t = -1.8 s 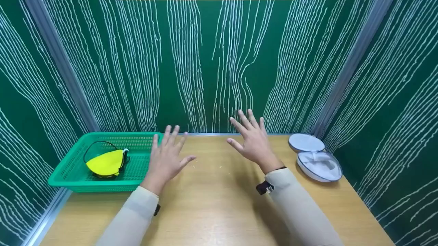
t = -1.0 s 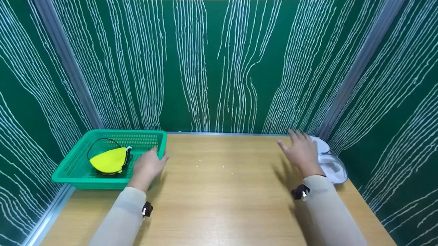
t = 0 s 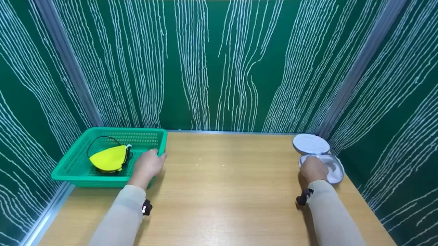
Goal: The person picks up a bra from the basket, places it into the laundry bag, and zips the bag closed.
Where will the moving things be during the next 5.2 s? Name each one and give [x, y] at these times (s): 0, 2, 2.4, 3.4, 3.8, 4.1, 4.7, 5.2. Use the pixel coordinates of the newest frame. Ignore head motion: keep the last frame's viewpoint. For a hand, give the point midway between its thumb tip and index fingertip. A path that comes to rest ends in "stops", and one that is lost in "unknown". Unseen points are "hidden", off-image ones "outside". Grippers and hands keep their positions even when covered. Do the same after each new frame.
white round mesh laundry bag: [328, 166] [291, 162] [282, 162] [272, 161] [266, 161] [262, 161] [254, 162] [249, 162]
right hand: [315, 167] [277, 162] [267, 163] [256, 165] [251, 167] [247, 168] [240, 167] [235, 168]

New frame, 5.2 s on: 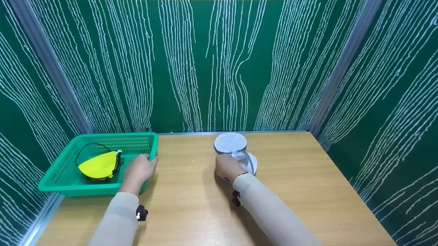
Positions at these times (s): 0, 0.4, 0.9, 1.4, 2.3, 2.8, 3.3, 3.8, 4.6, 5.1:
white round mesh laundry bag: [242, 161] [237, 161] [232, 162] [228, 163] [222, 165] [219, 166] [211, 170] stops
left hand: [161, 155] [161, 154] [161, 155] [163, 157] [161, 155] [161, 155] [161, 155] [163, 158] [155, 151] [129, 163]
right hand: [229, 168] [225, 169] [220, 170] [216, 171] [209, 174] [207, 171] [221, 154] [237, 159] stops

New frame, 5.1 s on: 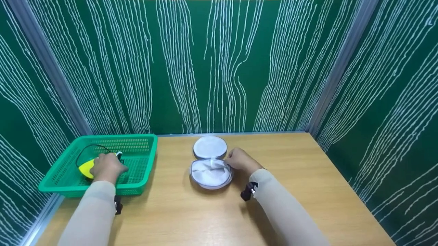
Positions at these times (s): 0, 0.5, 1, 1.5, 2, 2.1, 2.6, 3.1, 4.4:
yellow bra with black straps: [92, 167] [96, 164] [97, 163] [102, 153] [118, 136] [125, 129] [168, 124] [196, 147] [207, 177]
left hand: [128, 164] [117, 170] [112, 168] [108, 160] [125, 132] [133, 127] [175, 120] [204, 136] [215, 172]
right hand: [235, 162] [236, 162] [235, 163] [234, 163] [234, 162] [234, 162] [234, 162] [233, 162] [226, 157]

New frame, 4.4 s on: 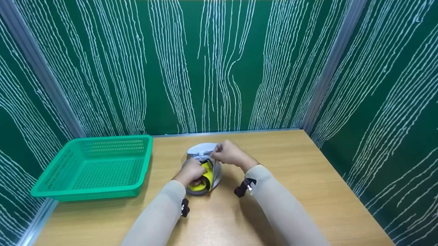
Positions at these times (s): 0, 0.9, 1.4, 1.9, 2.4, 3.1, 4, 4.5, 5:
yellow bra with black straps: [204, 176] [202, 172] [202, 172] [202, 173] [199, 173] [200, 162] [205, 166] stops
left hand: [212, 171] [202, 161] [196, 178] [194, 184] [198, 183] [209, 168] [200, 145] [195, 152] [194, 153]
right hand: [222, 156] [230, 153] [228, 148] [214, 168] [217, 172] [218, 168] [229, 139] [235, 143] [233, 144]

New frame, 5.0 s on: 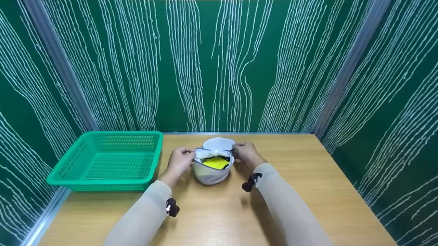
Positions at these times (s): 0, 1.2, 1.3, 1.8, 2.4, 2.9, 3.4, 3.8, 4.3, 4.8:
left hand: [203, 151] [198, 153] [197, 153] [194, 153] [200, 153] [200, 149] [202, 143] [210, 140] stops
right hand: [242, 145] [235, 136] [234, 138] [234, 154] [233, 151] [231, 153] [232, 147] [231, 148] [231, 142] [227, 145]

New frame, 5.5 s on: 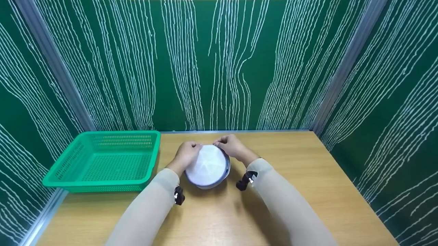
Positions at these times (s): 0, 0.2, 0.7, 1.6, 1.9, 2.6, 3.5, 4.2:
left hand: [210, 144] [209, 145] [202, 143] [216, 140] [221, 143] [217, 145] [204, 150] [220, 144]

